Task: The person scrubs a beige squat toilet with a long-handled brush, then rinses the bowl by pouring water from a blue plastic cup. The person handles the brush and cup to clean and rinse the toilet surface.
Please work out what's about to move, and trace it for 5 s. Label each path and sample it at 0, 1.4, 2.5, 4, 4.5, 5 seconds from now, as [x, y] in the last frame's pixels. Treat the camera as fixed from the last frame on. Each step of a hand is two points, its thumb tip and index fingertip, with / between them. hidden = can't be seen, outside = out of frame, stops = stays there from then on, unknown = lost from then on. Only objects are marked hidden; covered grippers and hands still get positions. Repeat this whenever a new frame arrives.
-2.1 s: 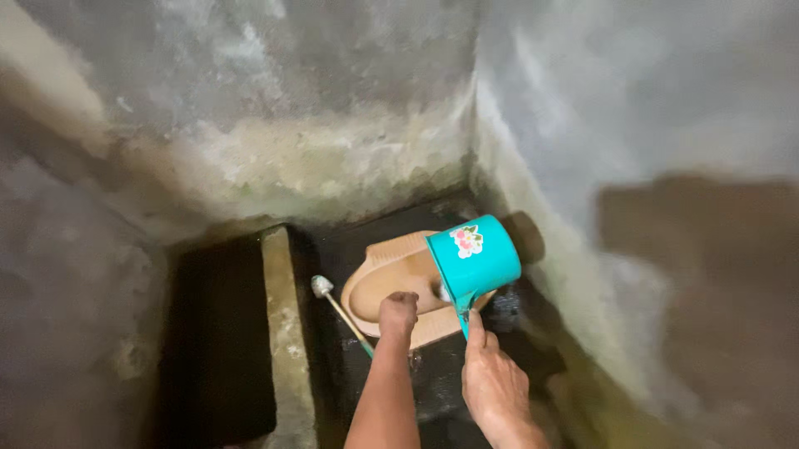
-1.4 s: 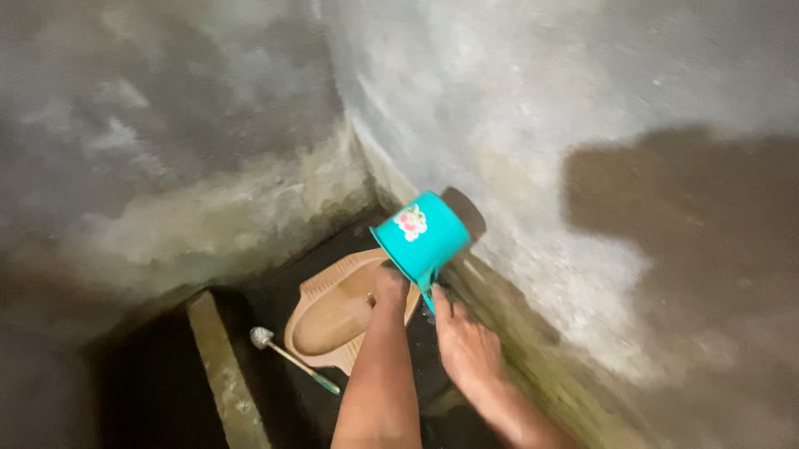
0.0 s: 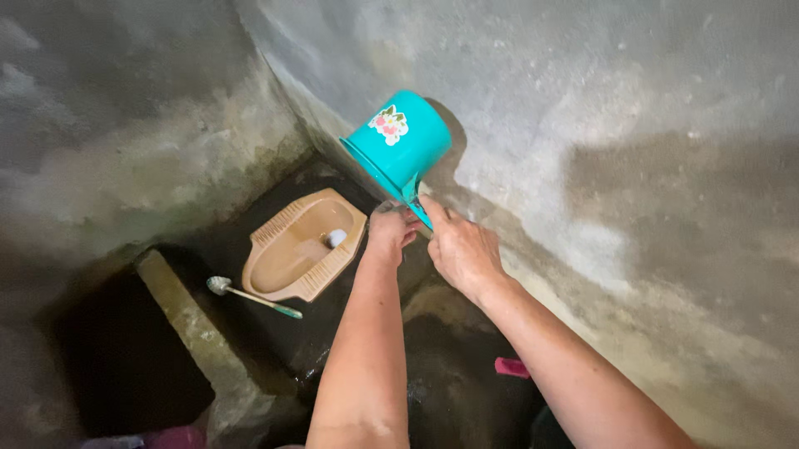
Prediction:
turquoise plastic water dipper with flower sticker: [398, 143] [528, 276] [629, 402] outside [639, 415] [518, 296]
left hand: [403, 208]/[407, 205] [491, 305]/[497, 310] [570, 414]/[568, 417] [602, 423]/[599, 425] [566, 358]/[568, 361] [458, 263]/[471, 272]
right hand: [439, 240]/[425, 197] [532, 379]/[544, 349] outside outside outside [522, 362]/[524, 379]

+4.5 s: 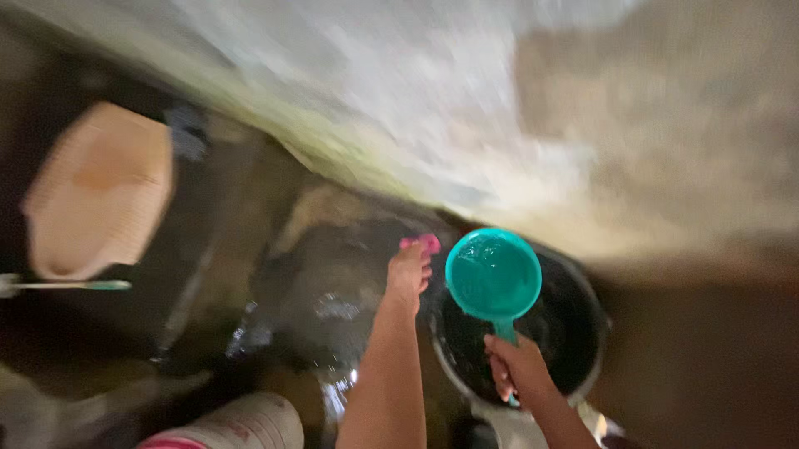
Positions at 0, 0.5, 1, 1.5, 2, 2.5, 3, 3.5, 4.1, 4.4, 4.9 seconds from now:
turquoise plastic water dipper with flower sticker: [493, 276] [269, 224] [53, 192] outside [13, 200] outside outside outside outside outside outside
left hand: [421, 246]/[428, 247] [225, 202]/[255, 204] outside/[61, 191] [12, 208]/[18, 197] outside outside outside outside outside outside outside
right hand: [489, 337]/[494, 351] [298, 306]/[314, 322] [109, 263]/[140, 277] [12, 221]/[49, 236] [59, 182]/[104, 210] [121, 170]/[122, 193] outside outside/[5, 153] [94, 268]/[99, 276] outside outside

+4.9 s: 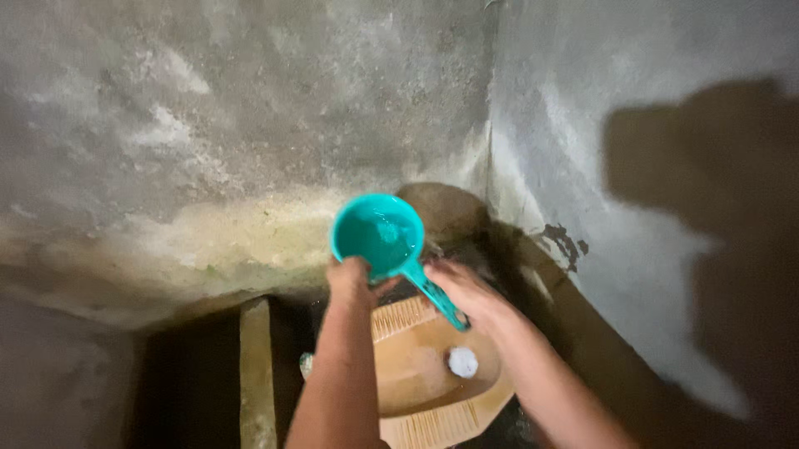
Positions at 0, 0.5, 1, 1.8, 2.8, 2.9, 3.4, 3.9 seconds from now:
turquoise plastic water dipper with flower sticker: [377, 237] [409, 323] [384, 305] [397, 378] [424, 188] [437, 211] [433, 342] [441, 419]
left hand: [365, 266]/[346, 241] [383, 326]/[395, 330] [329, 300]/[353, 301] [384, 411]/[355, 384] [406, 221]/[366, 191] [421, 247]/[391, 212] [427, 373]/[406, 345] outside/[413, 414]
right hand: [427, 270]/[424, 270] [440, 397]/[435, 387] [424, 386]/[420, 373] [447, 400]/[435, 418] [477, 218]/[466, 209] [488, 238]/[478, 230] [490, 373]/[477, 372] outside

